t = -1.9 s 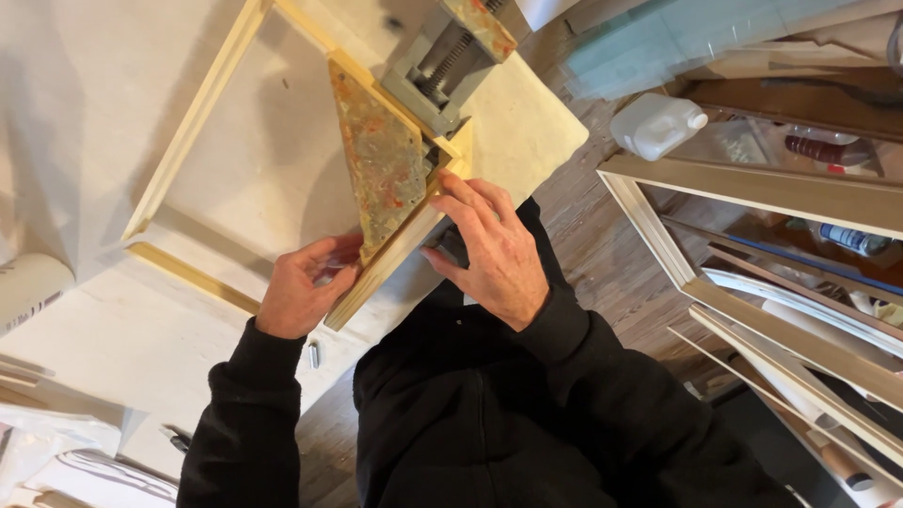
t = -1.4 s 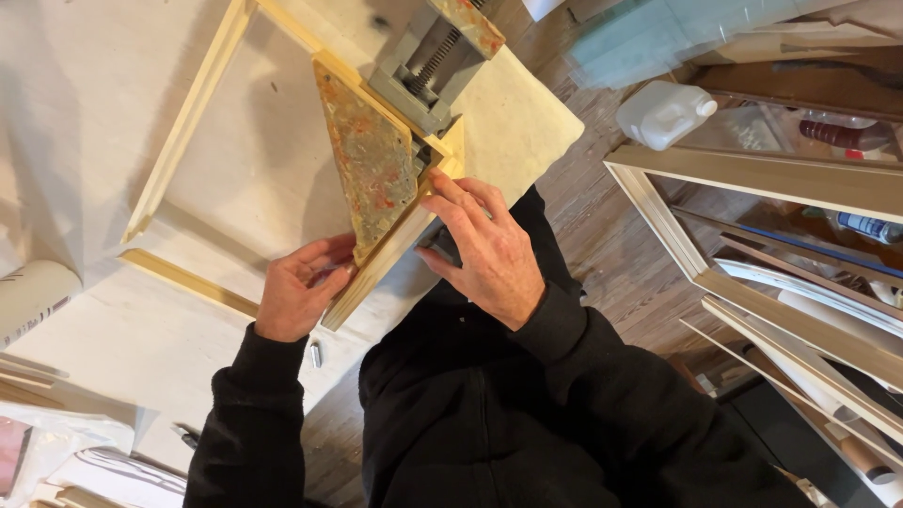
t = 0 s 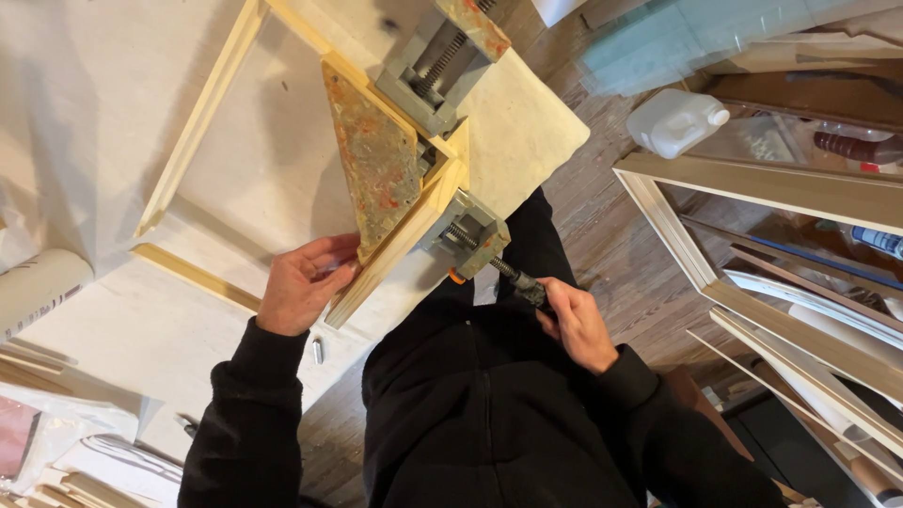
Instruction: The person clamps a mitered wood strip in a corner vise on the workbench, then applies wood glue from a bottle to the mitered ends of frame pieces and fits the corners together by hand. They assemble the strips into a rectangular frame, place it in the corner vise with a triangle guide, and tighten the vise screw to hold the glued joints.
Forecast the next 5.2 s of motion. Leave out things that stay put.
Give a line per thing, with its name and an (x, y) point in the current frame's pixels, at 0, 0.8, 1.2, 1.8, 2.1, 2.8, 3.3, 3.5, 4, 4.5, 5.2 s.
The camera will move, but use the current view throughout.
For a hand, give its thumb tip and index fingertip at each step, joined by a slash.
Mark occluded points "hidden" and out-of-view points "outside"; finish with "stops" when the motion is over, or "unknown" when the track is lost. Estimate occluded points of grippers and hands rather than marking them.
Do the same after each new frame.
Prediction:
grey corner vise with black screw handles: (440, 162) (434, 160) (429, 159) (424, 155) (424, 155) (424, 155) (424, 155) (424, 155) (454, 143) (452, 131) (379, 344)
rectangular wooden frame: (289, 158) (281, 157) (280, 160) (271, 172) (271, 163) (287, 156) (290, 209) stops
stick of metal V-nails: (317, 350) (317, 350) (317, 350) (317, 350) (317, 350) (317, 350) (317, 350) (317, 350) (317, 350) (317, 350) (386, 376)
left hand: (352, 267)/(358, 236) (347, 268)/(352, 236) (344, 270)/(350, 240) (337, 271)/(341, 239) (342, 269)/(345, 239) (352, 269)/(354, 237) (343, 309)/(316, 285) (428, 348)/(411, 342) (551, 243)/(564, 268) (541, 243)/(538, 251) (396, 374)/(381, 372)
right hand: (550, 286)/(528, 288) (527, 297)/(532, 267) (530, 283)/(531, 266) (473, 121)/(492, 122) (470, 148)/(483, 176) (485, 214)/(497, 150) (570, 146)/(577, 137) (626, 31)/(626, 41) (499, 18)/outside outside (493, 315)/(453, 312)

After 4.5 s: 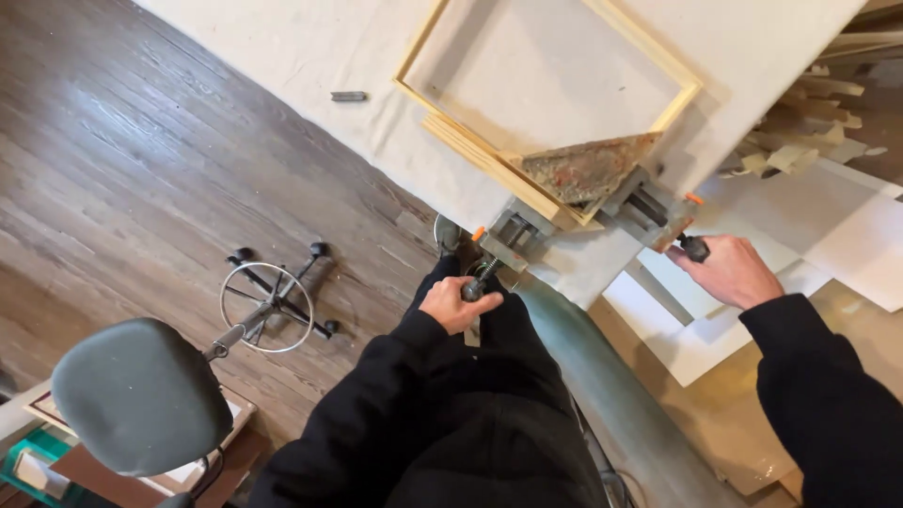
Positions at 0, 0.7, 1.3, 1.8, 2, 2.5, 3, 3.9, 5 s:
grey corner vise with black screw handles: (581, 214) (601, 202) stops
stick of metal V-nails: (348, 96) (361, 155) (369, 245) (379, 262) (381, 261) (332, 133) (336, 112) stops
single small V-nail: hidden hidden hidden hidden (394, 269) (443, 234) (431, 222) (422, 249) hidden
left hand: (492, 293)/(473, 290) (363, 166)/(363, 149) (373, 256)/(386, 250) (383, 267)/(389, 263) (388, 268)/(396, 265) (350, 144)/(350, 133) (383, 207)/(372, 188) (345, 225)/(333, 213) (538, 226)/(544, 143)
right hand: (673, 253)/(690, 256) (525, 274)/(531, 242) (389, 262)/(378, 237) (397, 274)/(393, 252) (400, 278)/(404, 258) (454, 232)/(450, 236) (446, 224)/(449, 240) (431, 251)/(427, 253) (645, 192)/(653, 187)

